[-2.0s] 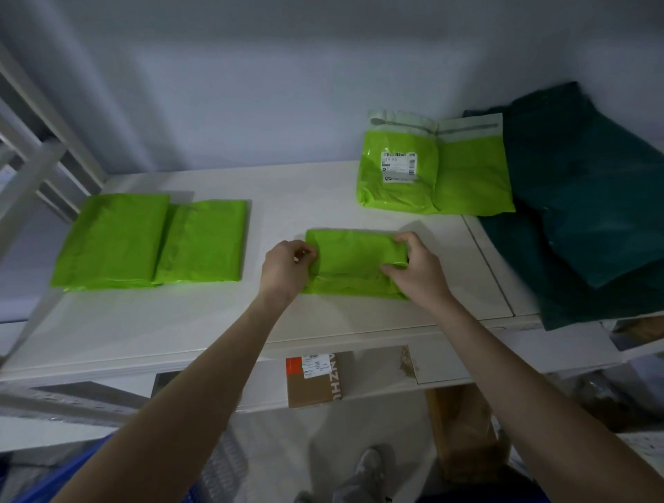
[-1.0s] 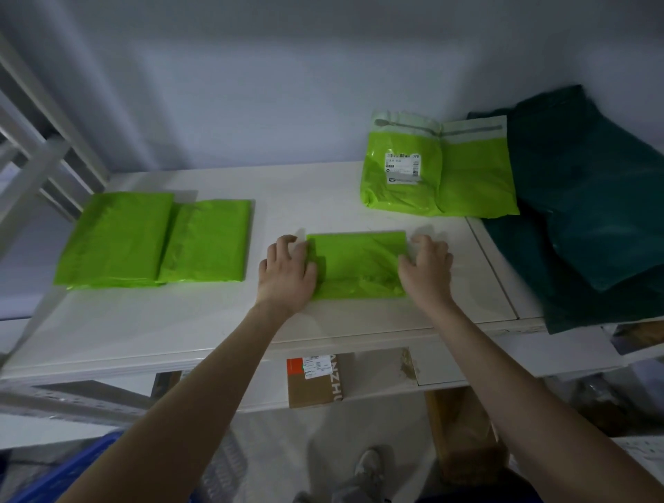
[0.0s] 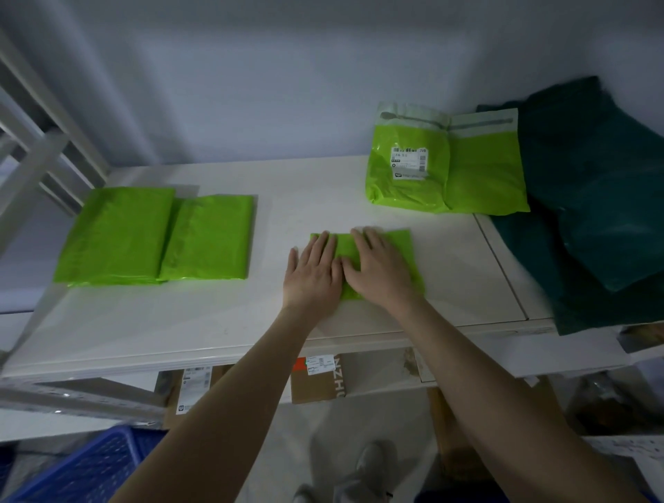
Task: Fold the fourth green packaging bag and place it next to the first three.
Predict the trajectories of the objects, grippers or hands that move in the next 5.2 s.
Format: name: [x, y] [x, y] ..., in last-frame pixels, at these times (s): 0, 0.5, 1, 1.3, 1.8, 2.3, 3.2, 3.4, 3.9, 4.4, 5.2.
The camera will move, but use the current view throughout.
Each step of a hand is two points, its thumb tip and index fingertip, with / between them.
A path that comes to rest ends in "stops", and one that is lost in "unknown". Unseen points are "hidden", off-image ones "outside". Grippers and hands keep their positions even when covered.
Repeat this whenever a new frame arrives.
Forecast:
plain green packaging bag: [364, 263] [363, 265] [357, 266] [362, 267] [363, 261] [360, 262] [366, 261] [366, 260] [366, 262] [361, 237] [283, 210]
left hand: [336, 258]/[331, 232] [337, 258]/[329, 231] [299, 257]/[315, 232] [293, 306]/[313, 287] [314, 318]/[312, 302] [340, 300]/[343, 265] [341, 300]/[345, 262] [340, 300]/[344, 263] [344, 296]/[341, 266] [328, 236]/[327, 224] [229, 163]/[227, 161]
right hand: [344, 254]/[354, 230] [351, 257]/[371, 221] [376, 250]/[360, 232] [329, 308]/[330, 291] [328, 311]/[331, 290] [355, 298]/[363, 285] [390, 301]/[402, 293] [395, 304]/[409, 292] [402, 297]/[418, 289] [389, 249]/[409, 232] [307, 211]/[320, 176]

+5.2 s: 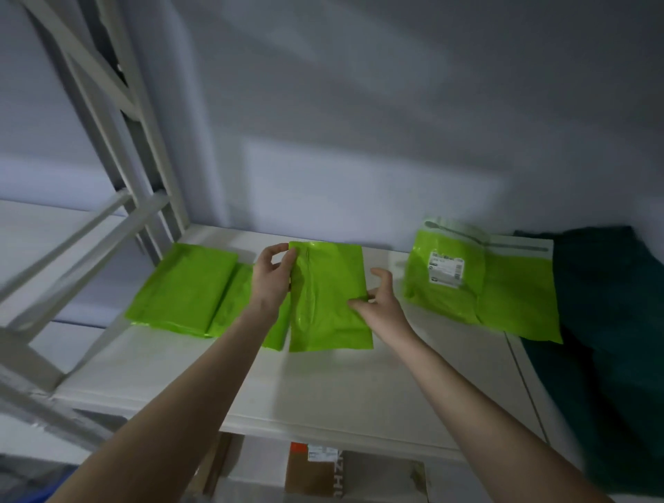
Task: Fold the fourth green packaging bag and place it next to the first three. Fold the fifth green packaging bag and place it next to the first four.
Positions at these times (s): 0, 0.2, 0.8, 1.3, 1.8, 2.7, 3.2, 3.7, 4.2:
plain green packaging bag: [329, 297] [293, 287] [253, 302] stops
green packaging bag with white labels: [446, 269] [446, 269] [446, 269] [446, 269] [446, 269] [446, 269] [442, 275] [436, 281] [426, 301]
left hand: [294, 249]/[292, 247] [251, 243]/[262, 240] [237, 290]/[242, 266] [239, 284]/[244, 262] [307, 272]/[309, 250] [424, 296]/[395, 273] [430, 280]/[407, 278] [423, 280]/[422, 289] [399, 281]/[400, 298]
right hand: [349, 302]/[367, 272] [315, 294]/[329, 263] [271, 307]/[289, 289] [269, 301]/[291, 284] [351, 281]/[370, 265] [484, 311]/[489, 300] [473, 301]/[475, 300] [471, 296]/[463, 305] [474, 298]/[484, 324]

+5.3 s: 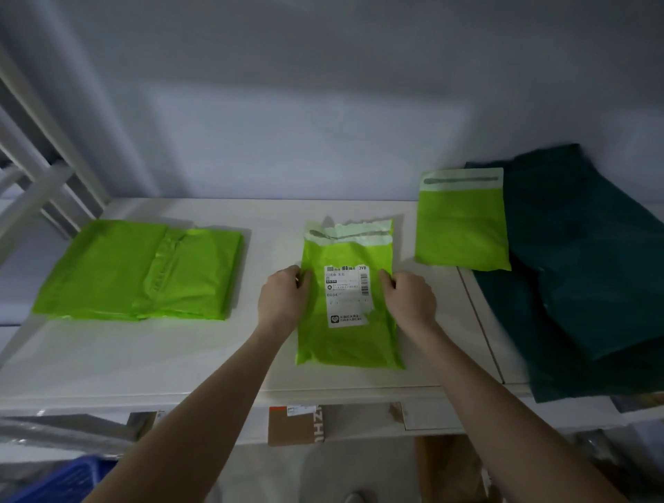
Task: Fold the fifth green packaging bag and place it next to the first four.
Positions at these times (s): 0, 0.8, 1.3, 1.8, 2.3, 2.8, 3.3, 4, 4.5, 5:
green packaging bag with white labels: [348, 292] [346, 290] [346, 285] [349, 284] stops
left hand: [306, 269]/[300, 284] [331, 281]/[322, 257] [293, 287]/[291, 288] [296, 323]/[297, 343] [293, 311]/[290, 320] [303, 315]/[291, 318] [319, 315]/[319, 289] [331, 284]/[331, 275] [320, 282]/[311, 257] [309, 264]/[299, 256]
right hand: [384, 268]/[393, 291] [357, 282]/[366, 257] [393, 294]/[397, 286] [406, 328]/[405, 339] [412, 331]/[414, 324] [406, 325]/[408, 326] [405, 330]/[410, 318] [373, 296]/[375, 290] [382, 286]/[387, 270] [394, 285]/[405, 268]

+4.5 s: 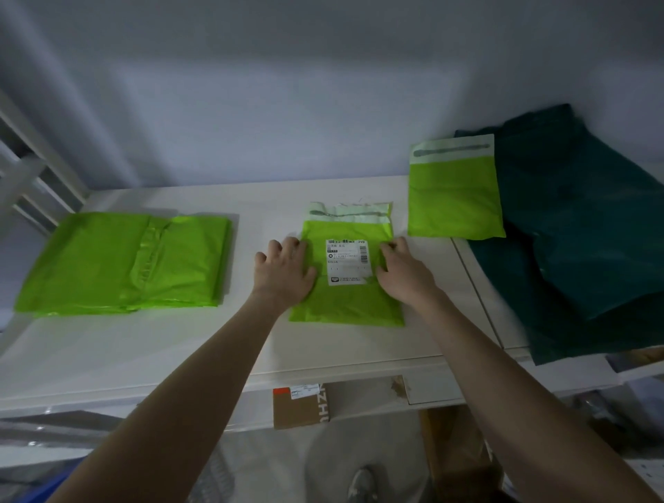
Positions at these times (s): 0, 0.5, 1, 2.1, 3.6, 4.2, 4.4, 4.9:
green packaging bag with white labels: [348, 262] [347, 260] [351, 260] [350, 273] [348, 291] stops
left hand: [313, 262]/[302, 238] [300, 245]/[289, 238] [309, 249]/[302, 237] [298, 243]/[313, 245] [305, 268]/[295, 279] [302, 275]/[289, 281] [304, 276]/[287, 272] [315, 272]/[311, 262]
right hand: [376, 262]/[380, 246] [389, 260]/[398, 243] [399, 253]/[394, 249] [404, 241]/[390, 243] [395, 269]/[403, 290] [394, 271]/[405, 280] [392, 273]/[404, 278] [396, 266]/[397, 258]

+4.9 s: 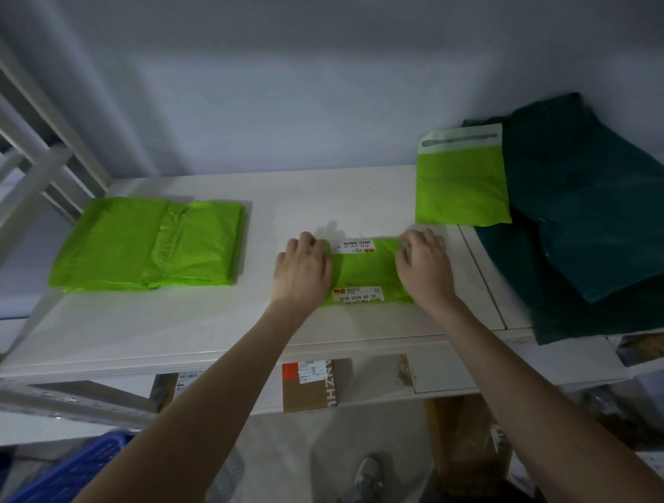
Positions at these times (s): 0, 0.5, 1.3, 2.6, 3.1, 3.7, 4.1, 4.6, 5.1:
green packaging bag with white labels: [359, 272] [355, 270] [355, 271] [354, 267] [337, 263] stops
left hand: [325, 253]/[321, 245] [348, 263]/[351, 242] [350, 258]/[353, 241] [346, 255]/[322, 230] [306, 270]/[304, 248] [305, 277]/[297, 248] [299, 303]/[301, 287] [306, 301]/[303, 269] [318, 292]/[318, 263]
right hand: [404, 250]/[404, 242] [364, 259]/[359, 240] [362, 254]/[361, 241] [372, 258]/[388, 251] [327, 282]/[329, 266] [316, 282]/[325, 270] [309, 300]/[315, 299] [315, 304]/[315, 274] [349, 301]/[355, 287]

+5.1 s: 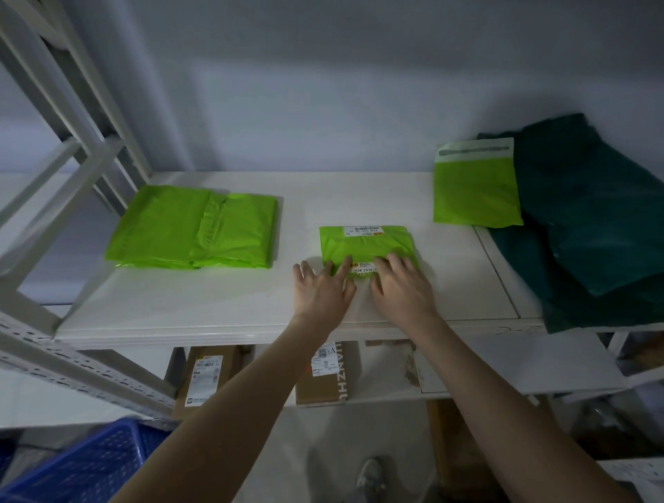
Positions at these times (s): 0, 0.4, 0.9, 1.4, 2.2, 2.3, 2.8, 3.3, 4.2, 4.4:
green packaging bag with white labels: [367, 251] [368, 247] [367, 253] [368, 252] [332, 211] [318, 204] [204, 186] [160, 218] [162, 226] [162, 223]
left hand: [349, 277]/[348, 252] [350, 271]/[347, 247] [358, 253]/[337, 248] [343, 242]/[312, 234] [277, 188]/[296, 198] [260, 184]/[287, 196] [170, 173]/[176, 192] [122, 197]/[127, 214] [162, 212]/[159, 186] [165, 212]/[161, 183]
right hand: [375, 287]/[381, 275] [391, 273]/[397, 257] [400, 236]/[409, 226] [374, 234]/[379, 244] [339, 191]/[346, 188] [327, 184]/[332, 182] [224, 171]/[227, 183] [184, 212]/[190, 199] [181, 215]/[182, 196] [221, 209]/[229, 186]

